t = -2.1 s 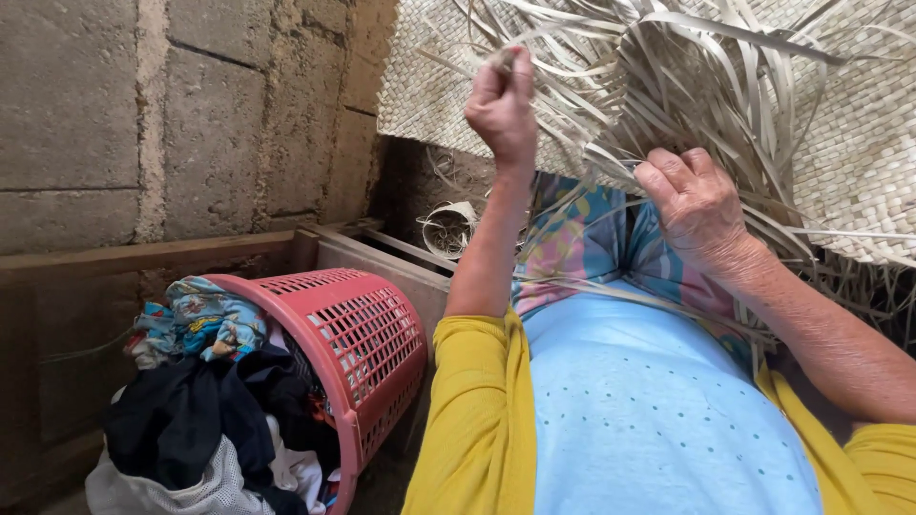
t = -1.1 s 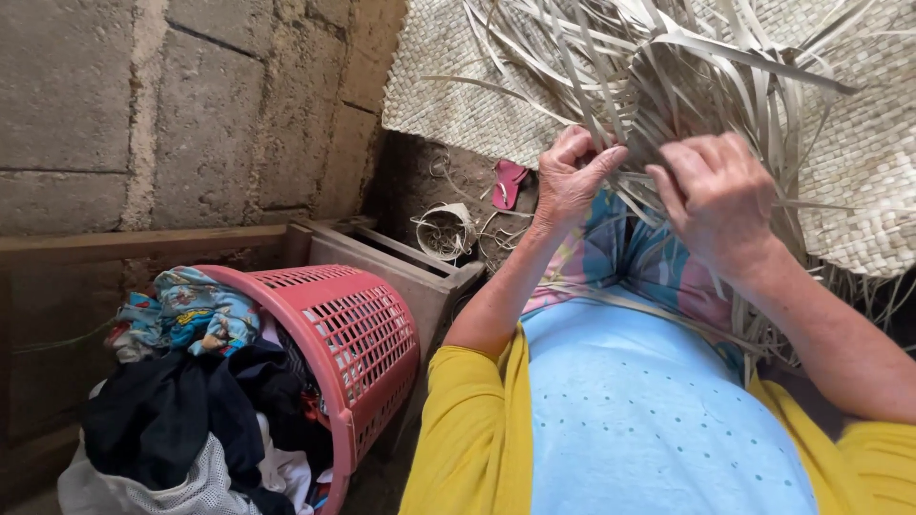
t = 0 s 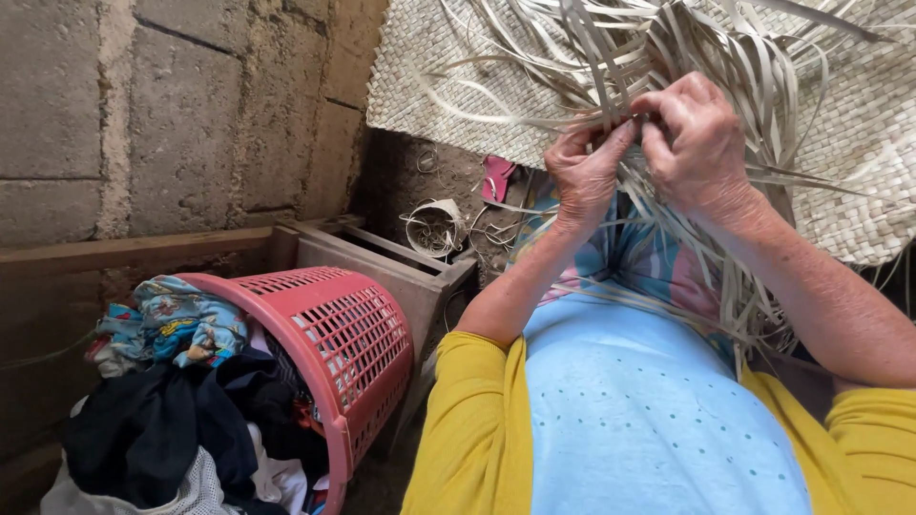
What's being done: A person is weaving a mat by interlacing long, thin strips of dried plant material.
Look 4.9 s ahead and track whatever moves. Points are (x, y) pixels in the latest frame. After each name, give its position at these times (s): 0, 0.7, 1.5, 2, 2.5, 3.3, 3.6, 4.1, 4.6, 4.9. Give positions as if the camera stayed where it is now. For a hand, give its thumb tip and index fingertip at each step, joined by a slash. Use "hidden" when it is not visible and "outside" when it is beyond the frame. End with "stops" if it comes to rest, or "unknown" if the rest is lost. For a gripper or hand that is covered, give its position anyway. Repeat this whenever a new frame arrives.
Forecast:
partly woven bundle of dried plant strips: (670, 89) (663, 99) (662, 109) (666, 110) (669, 100) (663, 105) (661, 108) (658, 121) (660, 129) (660, 131)
left hand: (630, 131)/(622, 117) (625, 131)/(621, 121) (616, 129)/(564, 72) (617, 105)/(579, 80) (590, 101)/(560, 68) (599, 134)/(575, 135) (589, 155)/(580, 149) (593, 158)/(598, 142) (597, 149)/(597, 141) (587, 151)/(594, 140)
right hand: (652, 121)/(638, 104) (646, 116)/(633, 107) (622, 131)/(632, 107) (647, 120)/(640, 109) (684, 103)/(660, 102) (623, 176)/(629, 152) (613, 172)/(624, 159) (601, 130)/(602, 129) (594, 128)/(589, 122) (588, 134)/(585, 125)

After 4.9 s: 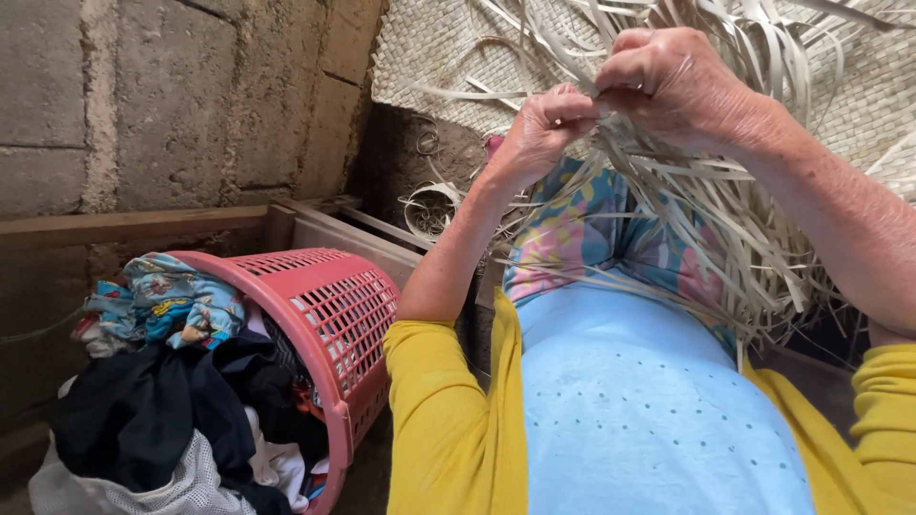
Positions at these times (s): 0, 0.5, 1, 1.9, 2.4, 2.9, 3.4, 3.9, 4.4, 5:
partly woven bundle of dried plant strips: (678, 103) (685, 103) (684, 97) (686, 86) (693, 89) (699, 95) (697, 95) (698, 84) stops
left hand: (598, 124)/(607, 112) (613, 122)/(619, 111) (613, 115)/(614, 107) (627, 121)/(629, 108) (626, 112)/(629, 96) (633, 109)/(632, 108) (628, 107)/(630, 101) (630, 100)/(635, 97) (631, 103)/(631, 101) (642, 102)/(643, 94)
right hand: (602, 105)/(599, 95) (606, 97)/(612, 100) (647, 118)/(639, 100) (648, 125)/(647, 148) (668, 117)/(646, 101) (657, 84)/(642, 51) (641, 76)/(638, 75) (651, 138)/(654, 149) (673, 126)/(684, 135) (668, 136)/(676, 128)

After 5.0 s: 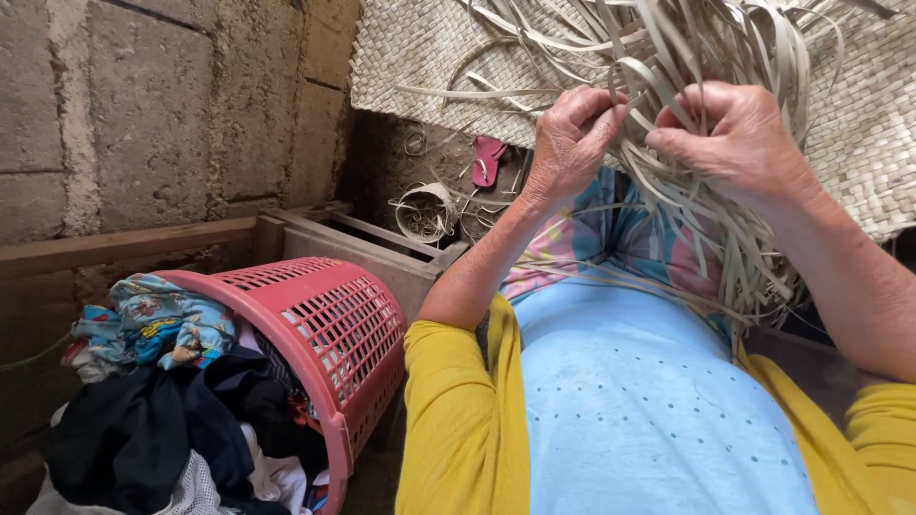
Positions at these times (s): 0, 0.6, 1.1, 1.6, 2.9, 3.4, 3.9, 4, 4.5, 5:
left hand: (625, 112)/(626, 104) (628, 121)/(622, 115) (625, 115)/(625, 107) (620, 102)/(622, 112) (637, 108)/(640, 96) (636, 127)/(637, 116) (640, 102)/(636, 109) (641, 100)/(636, 107) (624, 91)/(627, 70) (536, 49)/(518, 40)
right hand: (653, 144)/(660, 135) (661, 99)/(646, 87) (649, 83)/(656, 86) (648, 142)/(659, 157) (664, 148)/(659, 146) (672, 98)/(655, 88) unknown

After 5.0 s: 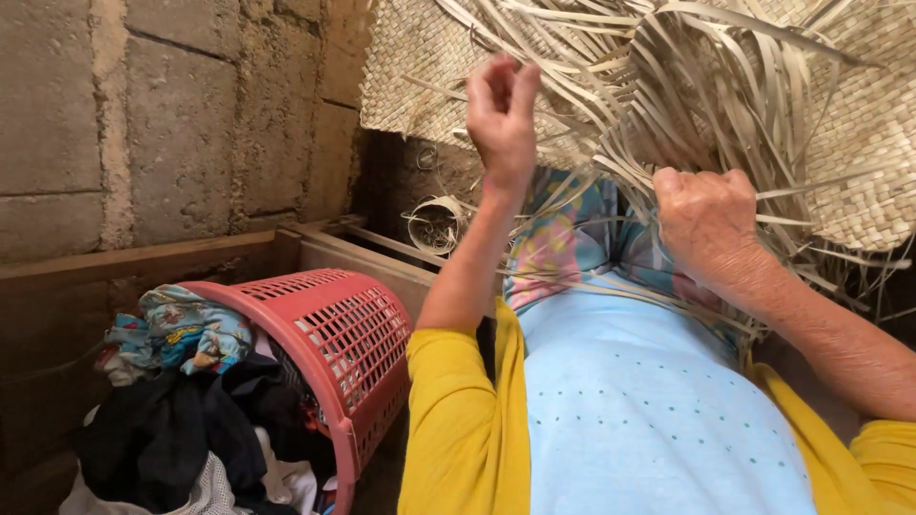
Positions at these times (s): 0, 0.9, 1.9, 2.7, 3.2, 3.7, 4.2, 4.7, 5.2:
partly woven bundle of dried plant strips: (673, 97) (677, 98) (666, 106) (667, 97) (669, 98) (663, 114) (666, 117) (667, 109) (668, 109)
left hand: (532, 72)/(517, 64) (618, 120)/(620, 108) (622, 130)/(612, 114) (574, 156)/(574, 169) (600, 132)/(591, 137) (599, 147)/(601, 136) (606, 137)/(605, 128) (597, 132)/(607, 132) (604, 142)/(608, 136)
right hand: (672, 193)/(672, 200) (645, 204)/(659, 201) (637, 131)/(617, 107) (630, 155)/(626, 135) (670, 126)/(687, 126) (622, 130)/(618, 120) (601, 119)/(605, 111) (612, 157)/(609, 155) (632, 171)/(638, 183)

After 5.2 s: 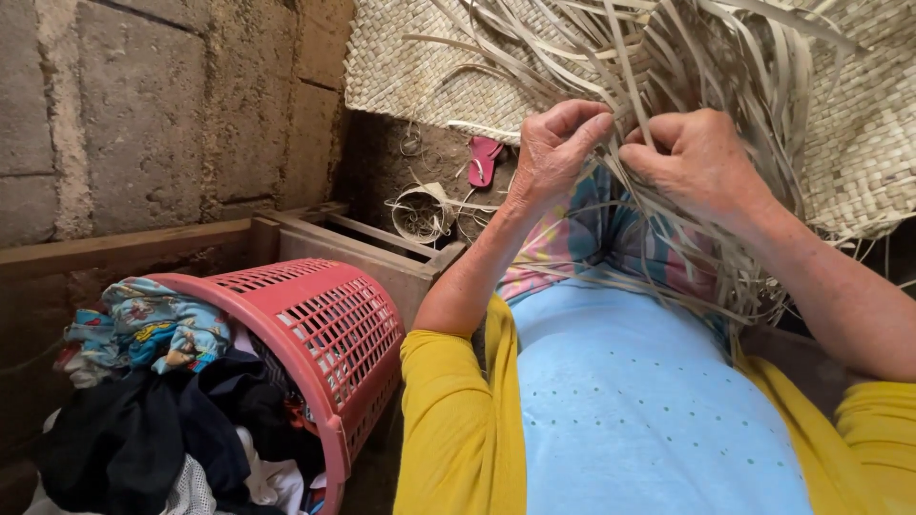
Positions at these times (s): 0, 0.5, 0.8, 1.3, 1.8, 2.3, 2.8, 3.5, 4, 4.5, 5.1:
partly woven bundle of dried plant strips: (673, 92) (672, 94) (676, 100) (680, 102) (677, 97) (681, 95) (680, 102) (681, 108) (676, 108) (678, 97) (690, 76)
left hand: (606, 125)/(609, 120) (609, 121)/(610, 113) (618, 133)/(618, 117) (617, 124)/(619, 114) (612, 120)/(613, 109) (622, 120)/(626, 108) (622, 114)/(624, 101) (613, 106)/(619, 99) (614, 112)/(599, 130) (620, 108)/(621, 96) (631, 101)/(634, 97)
right hand: (634, 156)/(639, 169) (648, 147)/(624, 134) (642, 118)/(618, 100) (623, 102)/(619, 97) (638, 153)/(653, 148) (648, 156)/(650, 157) (656, 135)/(638, 129) (637, 90)/(636, 74) (619, 71)/(615, 87) (638, 148)/(668, 159) (661, 131)/(675, 132)

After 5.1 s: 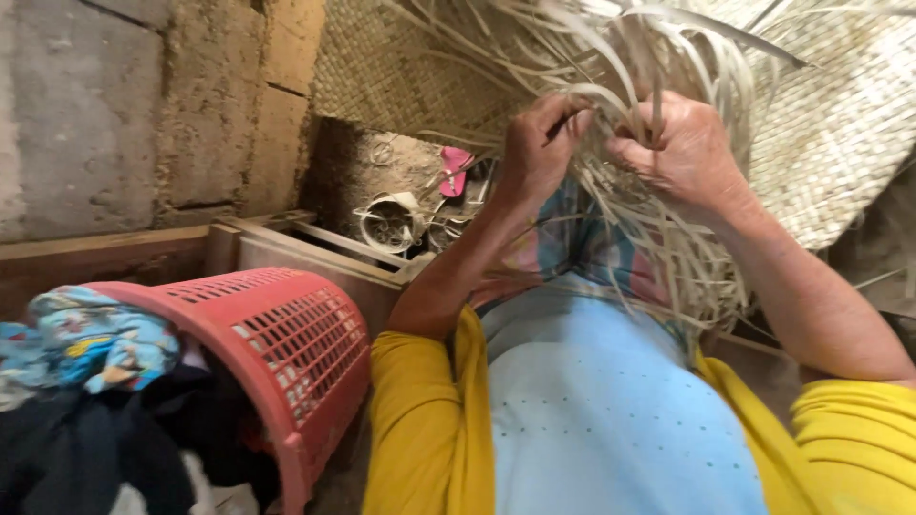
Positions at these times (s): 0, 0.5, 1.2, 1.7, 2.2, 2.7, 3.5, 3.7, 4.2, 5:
partly woven bundle of dried plant strips: (638, 97) (644, 109) (637, 120) (640, 108) (634, 108) (632, 104) (624, 100) (625, 101) (629, 103) (626, 92)
left hand: (585, 119)/(587, 115) (595, 120)/(589, 120) (592, 109)/(590, 112) (593, 118)/(591, 109) (508, 38)/(512, 34) (588, 119)/(577, 135) (577, 118)/(574, 110) (581, 123)/(573, 117) (570, 115)/(570, 112) (540, 163)/(547, 179)
right hand: (613, 149)/(626, 150) (624, 124)/(607, 124) (697, 110)/outside (606, 187)/(644, 139) (620, 186)/(632, 193) (609, 187)/(630, 198) (598, 118)/(583, 100) (594, 107)/(584, 99) (573, 120)/(592, 117) (612, 125)/(629, 135)

